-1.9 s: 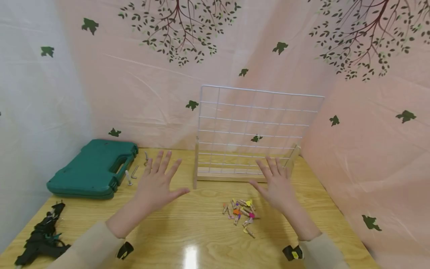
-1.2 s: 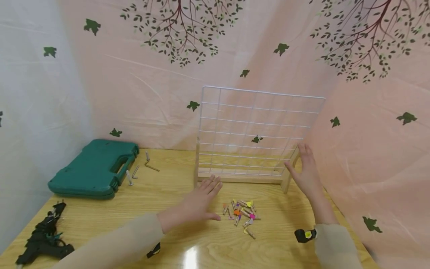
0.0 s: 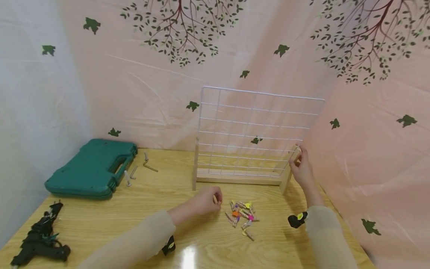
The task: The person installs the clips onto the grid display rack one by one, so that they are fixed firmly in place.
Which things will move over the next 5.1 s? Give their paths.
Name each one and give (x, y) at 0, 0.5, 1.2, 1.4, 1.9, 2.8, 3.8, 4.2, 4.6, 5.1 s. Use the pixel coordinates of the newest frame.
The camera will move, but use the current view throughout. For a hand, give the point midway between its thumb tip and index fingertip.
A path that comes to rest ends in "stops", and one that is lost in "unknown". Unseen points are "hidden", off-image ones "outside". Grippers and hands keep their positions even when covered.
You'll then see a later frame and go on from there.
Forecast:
orange heart wooden clip: (216, 200) (205, 171) (193, 133) stops
pale pink heart wooden clip: (229, 217) (229, 217) (229, 217) (229, 217) (229, 217) (230, 217) (201, 160) (188, 129) (192, 122) (197, 121)
left hand: (221, 204) (208, 170) (189, 129) (193, 129) (199, 140) (230, 220) (206, 160) (188, 126) (188, 120) (193, 119)

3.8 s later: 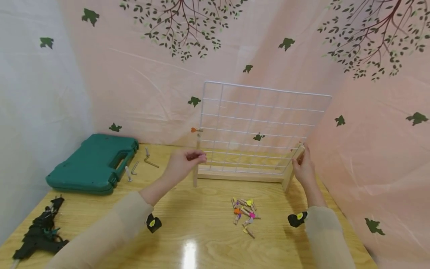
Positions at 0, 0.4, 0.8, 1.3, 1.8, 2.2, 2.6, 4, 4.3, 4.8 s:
pale pink heart wooden clip: (202, 158) (189, 125) (193, 119) (198, 117) stops
yellow heart wooden clip: (233, 203) (233, 203) (233, 203) (233, 203) (233, 203) (233, 203) (233, 203) (224, 187) (218, 171) (197, 112)
left hand: (207, 157) (189, 122) (189, 116) (195, 115) (210, 133) (233, 186) (238, 197) (226, 188) (217, 169) (192, 111)

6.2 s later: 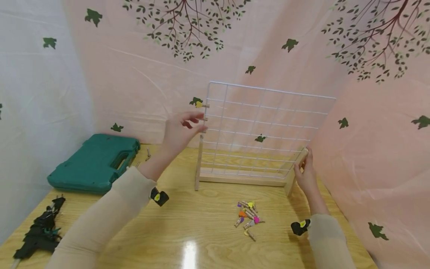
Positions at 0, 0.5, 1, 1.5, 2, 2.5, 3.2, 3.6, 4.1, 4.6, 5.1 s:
purple heart wooden clip: (239, 222) (239, 222) (239, 222) (238, 213) (219, 190) (205, 126) (201, 90) (205, 91) stops
left hand: (208, 121) (236, 195) (244, 220) (243, 215) (225, 191) (206, 126) (197, 87) (201, 86) (203, 90) (239, 172) (244, 204)

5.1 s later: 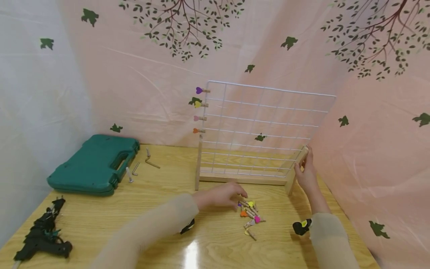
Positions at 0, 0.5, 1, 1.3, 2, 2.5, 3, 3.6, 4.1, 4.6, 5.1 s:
purple heart wooden clip: (242, 205) (242, 205) (232, 193) (228, 182) (221, 108) (220, 73) (222, 79) stops
left hand: (244, 204) (243, 206) (236, 194) (232, 180) (222, 104) (223, 64) (226, 70) (248, 137) (253, 193) (255, 201) (253, 197)

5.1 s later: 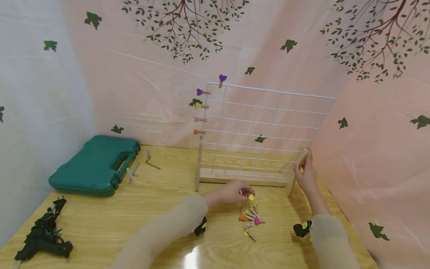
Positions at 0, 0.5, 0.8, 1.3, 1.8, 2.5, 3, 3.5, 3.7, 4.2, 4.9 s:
bright yellow heart wooden clip: (249, 197) (245, 167) (240, 136) (237, 76) (240, 83) stops
left hand: (253, 198) (247, 169) (242, 133) (242, 68) (245, 76) (206, 81) (197, 132) (202, 153) stops
right hand: (302, 156) (302, 156) (302, 156) (301, 156) (302, 156) (301, 156) (301, 156) (302, 156) (302, 157) (309, 158) (259, 196)

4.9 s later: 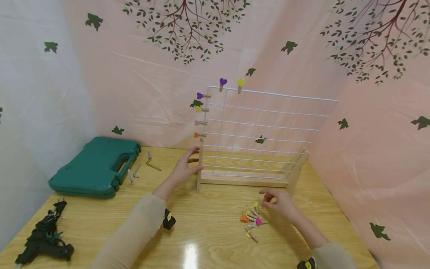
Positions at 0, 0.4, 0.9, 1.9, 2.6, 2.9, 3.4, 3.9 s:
golden yellow heart wooden clip: (257, 207) (255, 205) (255, 202) (265, 99) (255, 88) stops
right hand: (261, 198) (254, 205) (256, 202) (269, 91) (256, 81) (262, 81) (249, 165) (253, 209)

